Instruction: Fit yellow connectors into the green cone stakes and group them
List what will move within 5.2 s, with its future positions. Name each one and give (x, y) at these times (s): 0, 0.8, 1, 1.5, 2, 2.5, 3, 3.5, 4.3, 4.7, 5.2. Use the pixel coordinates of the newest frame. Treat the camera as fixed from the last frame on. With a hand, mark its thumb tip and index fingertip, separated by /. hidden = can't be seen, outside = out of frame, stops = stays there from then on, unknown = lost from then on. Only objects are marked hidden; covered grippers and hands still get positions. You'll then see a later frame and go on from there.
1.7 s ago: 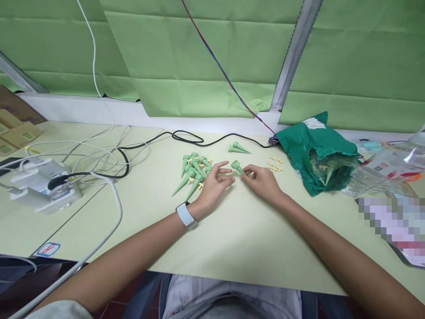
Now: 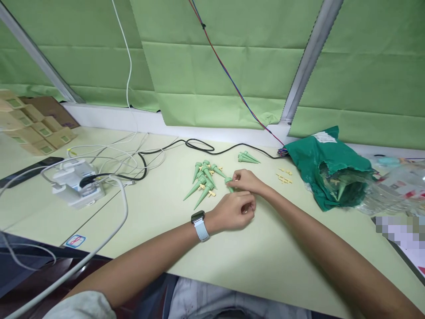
green cone stake: (229, 183) (244, 195) (244, 195) (245, 199) (245, 197) (246, 197) (246, 197) (244, 194) (244, 191) (244, 190) (248, 194)
small yellow valve pin: hidden hidden hidden hidden hidden (254, 192) (253, 189) (256, 189) (295, 173) (292, 171) hidden
left hand: (248, 211)/(253, 214) (252, 190)/(250, 183) (253, 193)/(249, 184) (253, 196)/(248, 188) (252, 192)/(247, 185) (252, 192)/(246, 185) (252, 192)/(247, 185) (251, 188)/(244, 182) (250, 186)/(243, 181) (250, 186)/(245, 179) (253, 187)/(252, 181)
right hand: (229, 185)/(236, 185) (253, 191)/(255, 197) (252, 192)/(253, 199) (253, 198)/(254, 201) (253, 193)/(251, 200) (251, 195)/(252, 193) (253, 193)/(251, 189) (255, 190)/(254, 189) (297, 175)/(295, 174) (296, 170)/(292, 168) (251, 192)/(253, 191)

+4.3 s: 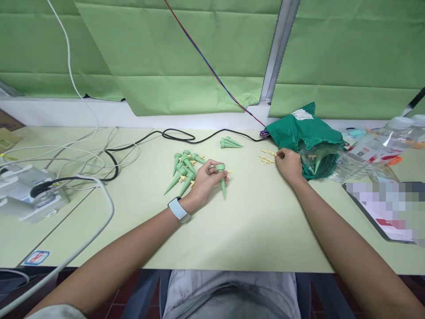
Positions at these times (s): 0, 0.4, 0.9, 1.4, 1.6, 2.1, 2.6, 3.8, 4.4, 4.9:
green cone stake: (222, 178) (223, 177) (228, 181) (229, 182) (230, 182) (217, 172) (219, 176) (230, 148) hidden hidden
green cone stake: (199, 159) (199, 159) (199, 159) (199, 159) (199, 159) (199, 159) (199, 159) (199, 159) (195, 160) (222, 151)
yellow connector: (230, 172) (230, 172) (234, 175) (234, 177) (237, 175) (258, 164) (269, 163) hidden hidden hidden
yellow connector: hidden hidden hidden hidden hidden hidden hidden (199, 157) (199, 158) (211, 164)
left hand: (230, 172)/(222, 167) (230, 172)/(225, 166) (233, 173)/(233, 167) (235, 175)/(233, 168) (235, 174)/(234, 169) (221, 163)/(220, 161) (226, 170)/(224, 159) (228, 181)/(231, 177) (234, 199)/(239, 201) (233, 188)/(237, 192)
right hand: (278, 156)/(276, 155) (276, 151)/(272, 149) (231, 177)/(234, 176) (234, 175)/(236, 177) (233, 178)/(237, 177) (257, 166)/(257, 167) (275, 165)/(274, 166) (238, 149)/(237, 147) (204, 163)/(209, 160) (227, 163)/(229, 163)

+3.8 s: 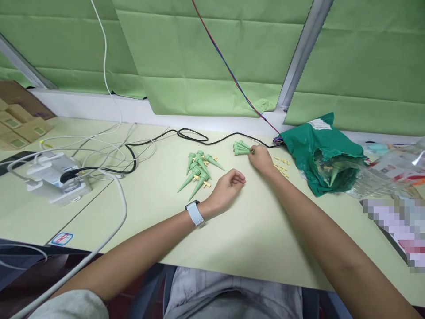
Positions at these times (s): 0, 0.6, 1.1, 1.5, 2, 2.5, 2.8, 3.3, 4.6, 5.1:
green cone stake: (213, 161) (211, 160) (240, 154) (236, 176) (242, 184) stops
small yellow valve pin: hidden hidden hidden hidden hidden hidden (248, 180) (251, 180) (253, 182) (291, 160)
yellow connector: (215, 158) (215, 158) (228, 166) (242, 174) (248, 180) (250, 179) (250, 179) (252, 179) (252, 181) (250, 178)
left hand: (242, 185)/(245, 181) (247, 203)/(253, 206) (247, 191)/(251, 196) (239, 169)/(239, 167) (246, 181)/(245, 173) (250, 181)/(250, 177) (251, 181)/(249, 177) (251, 181)/(246, 175) (251, 180)/(244, 178) (250, 182)/(243, 178)
right hand: (251, 153)/(249, 151) (217, 164)/(222, 162) (241, 166)/(243, 167) (242, 186)/(247, 189) (247, 178)/(249, 181) (251, 182)/(252, 185) (250, 184)/(250, 185) (249, 184)/(252, 181) (254, 184)/(247, 184) (295, 159)/(294, 160)

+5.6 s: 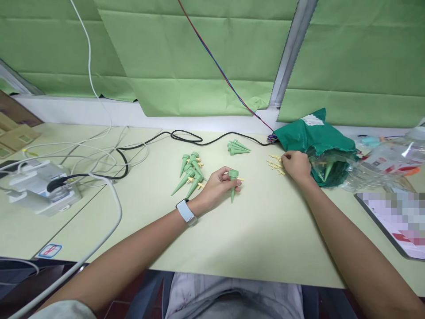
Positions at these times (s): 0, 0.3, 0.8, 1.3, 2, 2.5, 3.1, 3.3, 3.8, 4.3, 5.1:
green cone stake: (233, 183) (233, 183) (233, 183) (234, 180) (234, 181) (239, 185) (242, 185) (242, 185) (238, 184) (236, 182) (234, 173)
yellow connector: (240, 180) (240, 180) (240, 180) (241, 179) (244, 178) (246, 182) (248, 181) (249, 181) (282, 169) (279, 171) hidden
left hand: (244, 182)/(236, 178) (244, 181)/(236, 178) (244, 181)/(237, 179) (243, 179)/(234, 181) (243, 179)/(233, 178) (247, 181)/(238, 184) (247, 177)/(241, 186) (249, 180)/(243, 185) (243, 176)/(237, 184) (240, 174)/(236, 182) (238, 179)/(230, 168)
right hand: (285, 158)/(283, 158) (277, 152)/(273, 151) (272, 147)/(265, 148) (241, 181)/(242, 181) (246, 181)/(244, 178) (248, 180)/(249, 181) (251, 179)/(253, 181) (250, 180)/(252, 181) (284, 165)/(284, 165) (283, 168)/(282, 170) (245, 177)/(242, 176)

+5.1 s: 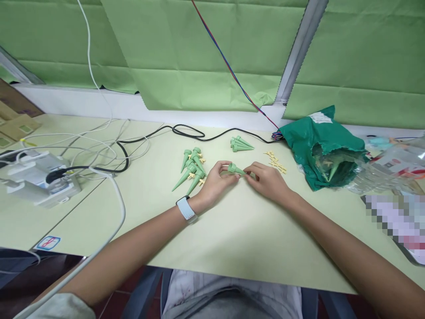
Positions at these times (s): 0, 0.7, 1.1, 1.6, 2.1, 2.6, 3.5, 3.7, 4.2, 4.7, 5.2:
green cone stake: (236, 170) (237, 142) hidden hidden hidden hidden hidden hidden hidden hidden hidden
green cone stake: (195, 182) (195, 182) (195, 182) (195, 188) (228, 178) (232, 179) stops
yellow connector: (202, 182) (202, 182) (202, 182) (204, 185) (221, 181) (239, 177) stops
left hand: (240, 176)/(232, 165) (233, 176)/(231, 169) (248, 211)/(250, 214) (248, 230)/(246, 231) (234, 175)/(236, 169) (238, 175)/(237, 167) stops
right hand: (247, 175)/(244, 174) (246, 145)/(245, 146) (218, 164)/(219, 165) (207, 186)/(196, 181) (237, 182)/(230, 172) (241, 174)/(240, 179) (240, 173)/(239, 184) (239, 178)/(239, 178) (241, 173)/(240, 175) (242, 171)/(240, 181) (241, 175)/(240, 173)

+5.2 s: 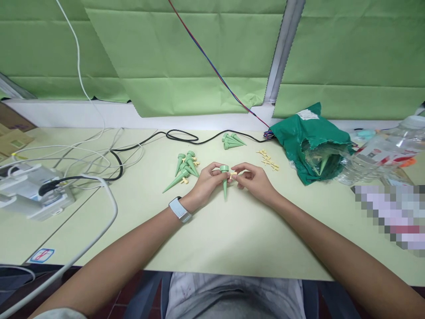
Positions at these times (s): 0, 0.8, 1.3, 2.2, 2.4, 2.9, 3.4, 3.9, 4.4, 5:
green cone stake: (224, 179) (221, 176) (223, 179) (231, 182) (232, 183) (233, 182) (236, 186) (223, 172) (231, 183) (231, 179)
small yellow valve pin: (234, 174) (253, 157) (267, 153) hidden hidden hidden hidden hidden hidden hidden
yellow connector: (231, 175) (228, 172) (230, 175) (238, 178) (238, 176) (241, 176) (244, 179) (253, 170) (268, 165) hidden
left hand: (233, 174)/(228, 170) (229, 170)/(222, 170) (230, 173)/(224, 171) (237, 175)/(234, 172) (240, 178)/(234, 171) (239, 174)/(234, 175) (241, 177)/(235, 179) (227, 164)/(219, 170) (238, 176)/(229, 175) (236, 174)/(228, 171)
right hand: (234, 175)/(233, 173) (254, 159)/(251, 157) (268, 152)/(270, 155) (237, 178)/(238, 180) (238, 178)/(239, 180) (240, 178)/(241, 182) (245, 182)/(247, 184) (254, 173)/(258, 178) (271, 167)/(272, 170) (251, 171)/(250, 173)

